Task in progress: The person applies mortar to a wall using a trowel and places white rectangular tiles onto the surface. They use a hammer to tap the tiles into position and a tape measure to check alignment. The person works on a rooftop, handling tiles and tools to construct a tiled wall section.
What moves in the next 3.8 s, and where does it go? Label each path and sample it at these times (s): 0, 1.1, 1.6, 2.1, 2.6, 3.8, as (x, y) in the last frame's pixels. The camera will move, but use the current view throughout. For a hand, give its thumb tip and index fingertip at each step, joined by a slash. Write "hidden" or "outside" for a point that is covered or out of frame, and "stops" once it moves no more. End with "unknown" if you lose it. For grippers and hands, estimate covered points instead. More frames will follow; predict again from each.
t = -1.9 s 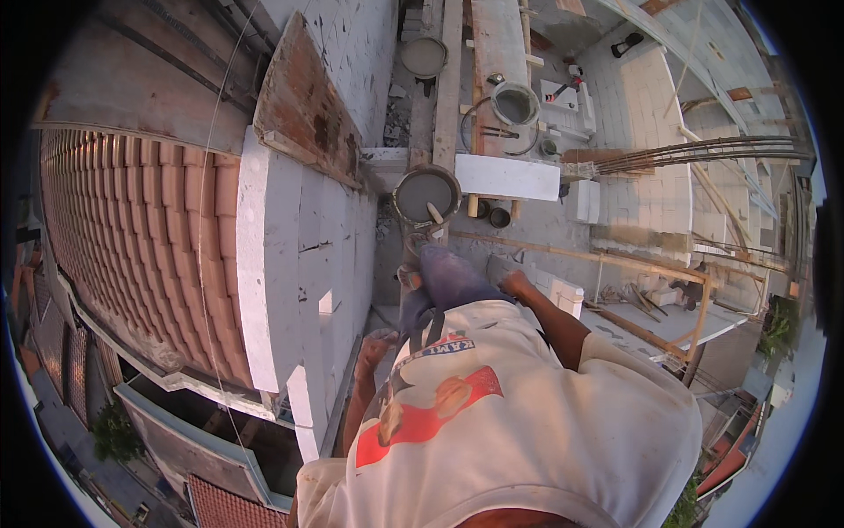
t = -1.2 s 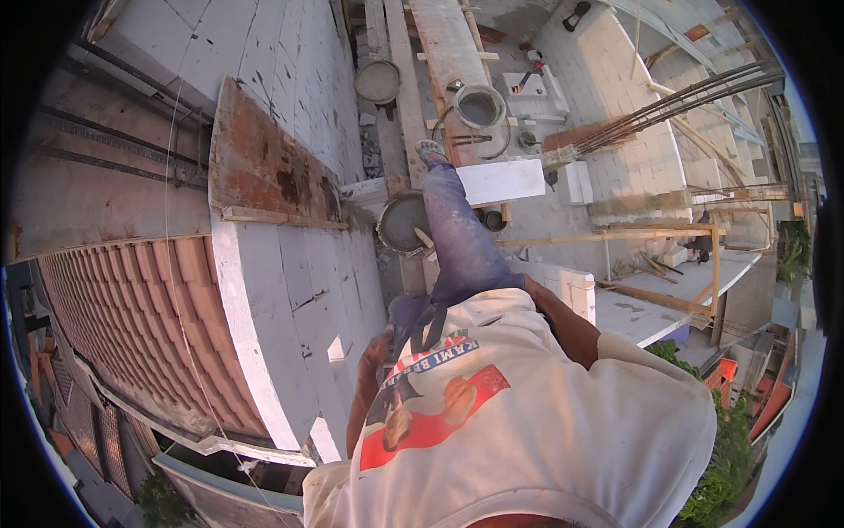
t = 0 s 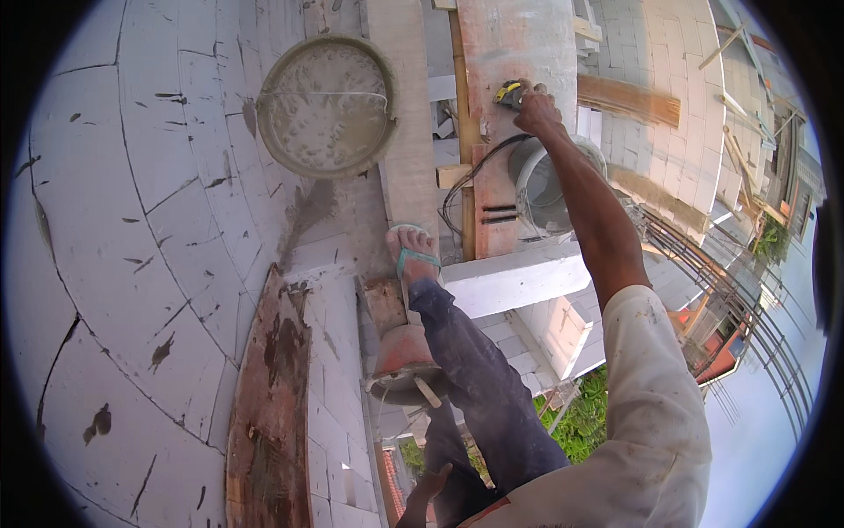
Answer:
yellow and black tape measure: (510, 95) outside outside outside outside outside
left hand: (450, 464)/(430, 473) outside/(410, 516) outside outside outside outside
right hand: (524, 116)/(524, 84) outside/(397, 498) outside outside outside outside

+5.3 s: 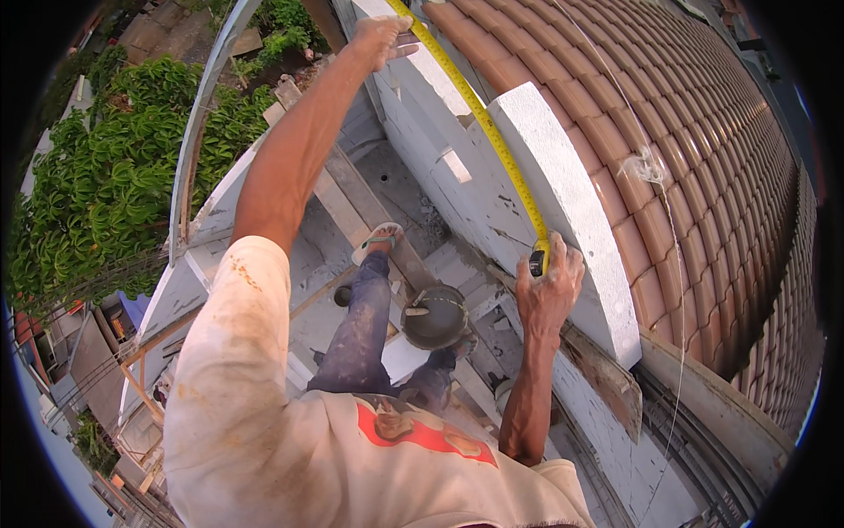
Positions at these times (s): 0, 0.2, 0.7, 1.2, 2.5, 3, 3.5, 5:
yellow and black tape measure: (539, 260) (540, 260) (542, 262) (538, 264) (535, 262) (536, 260) (537, 259) (449, 349)
left hand: (411, 19)/(411, 20) (413, 19)/(411, 19) (419, 24)/(418, 25) (415, 26)/(415, 29) (412, 24)/(412, 26) (413, 22)/(412, 23) (412, 20)/(409, 21) (442, 313)/(441, 315)
right hand: (530, 259)/(556, 235) (531, 258)/(556, 235) (531, 265)/(558, 240) (529, 265)/(556, 241) (527, 262)/(553, 239) (529, 259)/(555, 234) (527, 259)/(554, 235) (441, 361)/(454, 331)

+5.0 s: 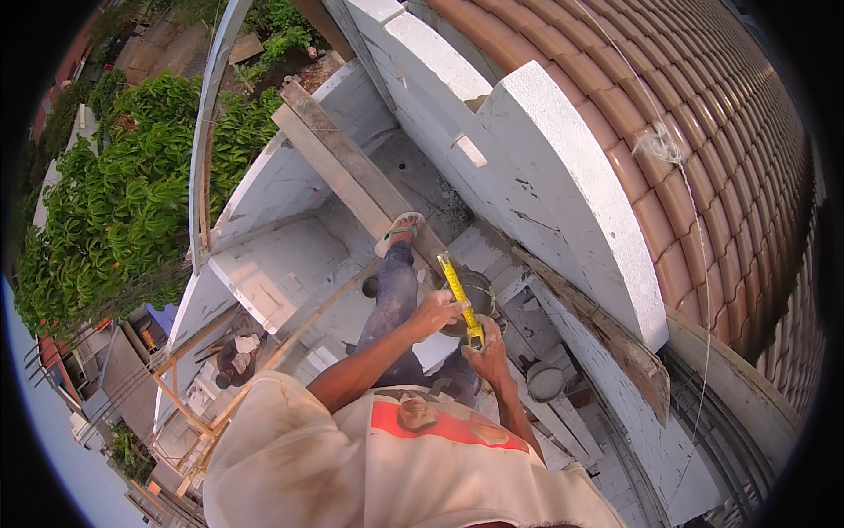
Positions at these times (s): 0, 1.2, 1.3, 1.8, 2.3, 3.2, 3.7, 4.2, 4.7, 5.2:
yellow and black tape measure: (475, 337) (505, 363) (517, 377) (678, 521) (716, 502) stops
left hand: (465, 301)/(465, 303) (505, 360)/(502, 360) (516, 376)/(512, 368) (519, 351)/(514, 341) (463, 306)/(453, 296) (565, 361)/(564, 347) (630, 380)/(627, 364) (586, 381)/(583, 377) (555, 395)/(555, 389) (562, 411)/(562, 404)
right hand: (467, 349)/(479, 319) (495, 368)/(518, 362) (501, 387)/(533, 388) (675, 511)/(681, 515) (711, 499)/(725, 497) (438, 410)/(440, 406) (402, 458)/(402, 458) (400, 467)/(398, 463) (371, 460)/(372, 460) outside

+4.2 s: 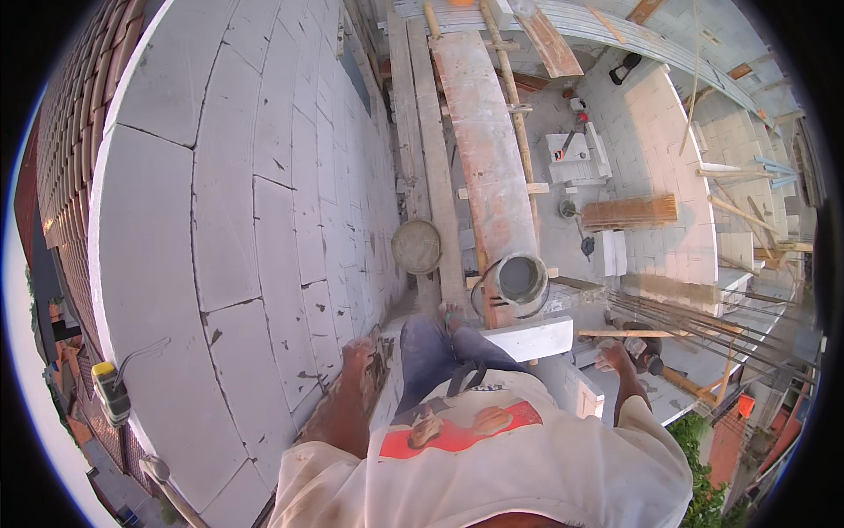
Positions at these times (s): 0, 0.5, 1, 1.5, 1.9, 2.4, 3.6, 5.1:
left hand: (366, 340)/(369, 339) (407, 318)/(405, 323) (408, 275)/(406, 280) (373, 145)/(376, 149) (377, 103)/(378, 110) (392, 20)/(396, 39) outside outside
right hand: (601, 355)/(600, 352) (621, 351)/(622, 347) (630, 142)/(629, 127) (548, 168)/(543, 169) (534, 138)/(533, 136) (488, 25)/(485, 26) (495, 10)/(497, 14) outside

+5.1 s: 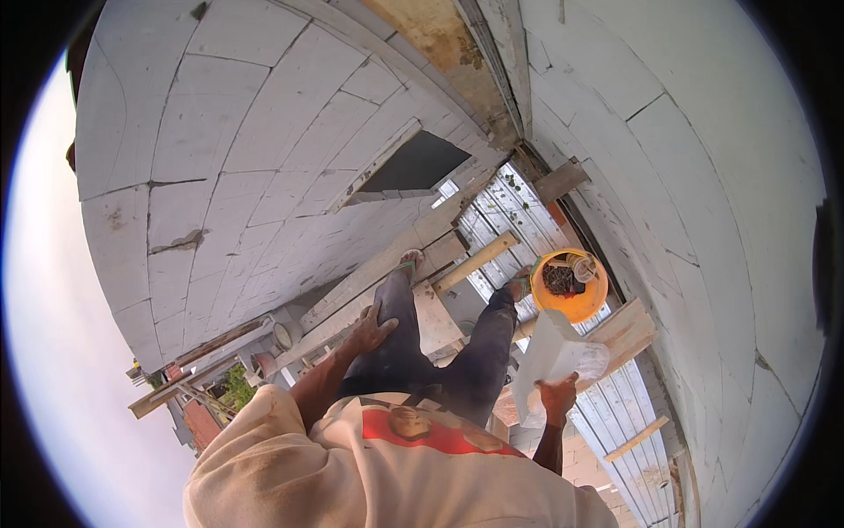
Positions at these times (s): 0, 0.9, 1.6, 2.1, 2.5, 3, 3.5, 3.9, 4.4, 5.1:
small white block: (547, 363) (512, 184) (409, 157) (398, 163) (369, 197) (339, 234) (324, 242) (304, 247) (290, 267) (299, 283)
left hand: (397, 323)/(375, 301) (346, 333)/(354, 339) (355, 376)/(360, 375) (379, 391)/(387, 392) (311, 388)/(316, 386) (303, 393)/(313, 392) (314, 402)/(320, 401) (304, 409)/(307, 405) (293, 410)/(294, 408) (288, 413)/(292, 415)
right hand: (538, 383)/(568, 374) (445, 246)/(429, 194) (306, 239)/(288, 205) (312, 242)/(298, 207) (301, 263)/(290, 232) (275, 293)/(266, 266) (251, 315)/(244, 295) (240, 324)/(232, 303) (241, 334)/(233, 312) (245, 343)/(239, 323)

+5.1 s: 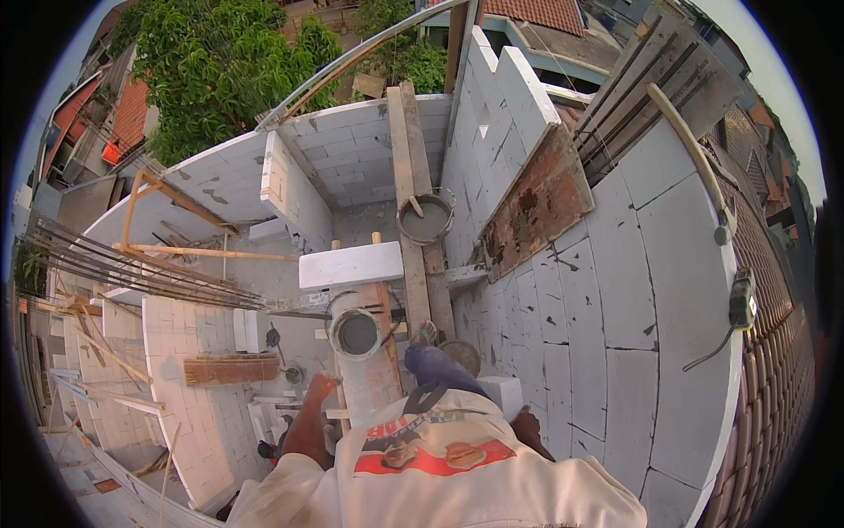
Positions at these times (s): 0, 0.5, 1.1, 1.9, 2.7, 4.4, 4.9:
small white block: (501, 396) (507, 329) (503, 299) (511, 221) (479, 127) (454, 104) (443, 98)
left hand: (340, 380)/(336, 381) (360, 315)/(355, 325) (356, 287)/(353, 297) (346, 201)/(345, 206) (397, 85)/(396, 88) (444, 83)/(468, 89) (433, 80)/(453, 83)
right hand: (497, 425)/(527, 408) (503, 362)/(536, 344) (497, 326)/(533, 319) (499, 246)/(526, 245) (475, 146)/(499, 146) (420, 182)/(414, 194) (415, 205)/(409, 211)

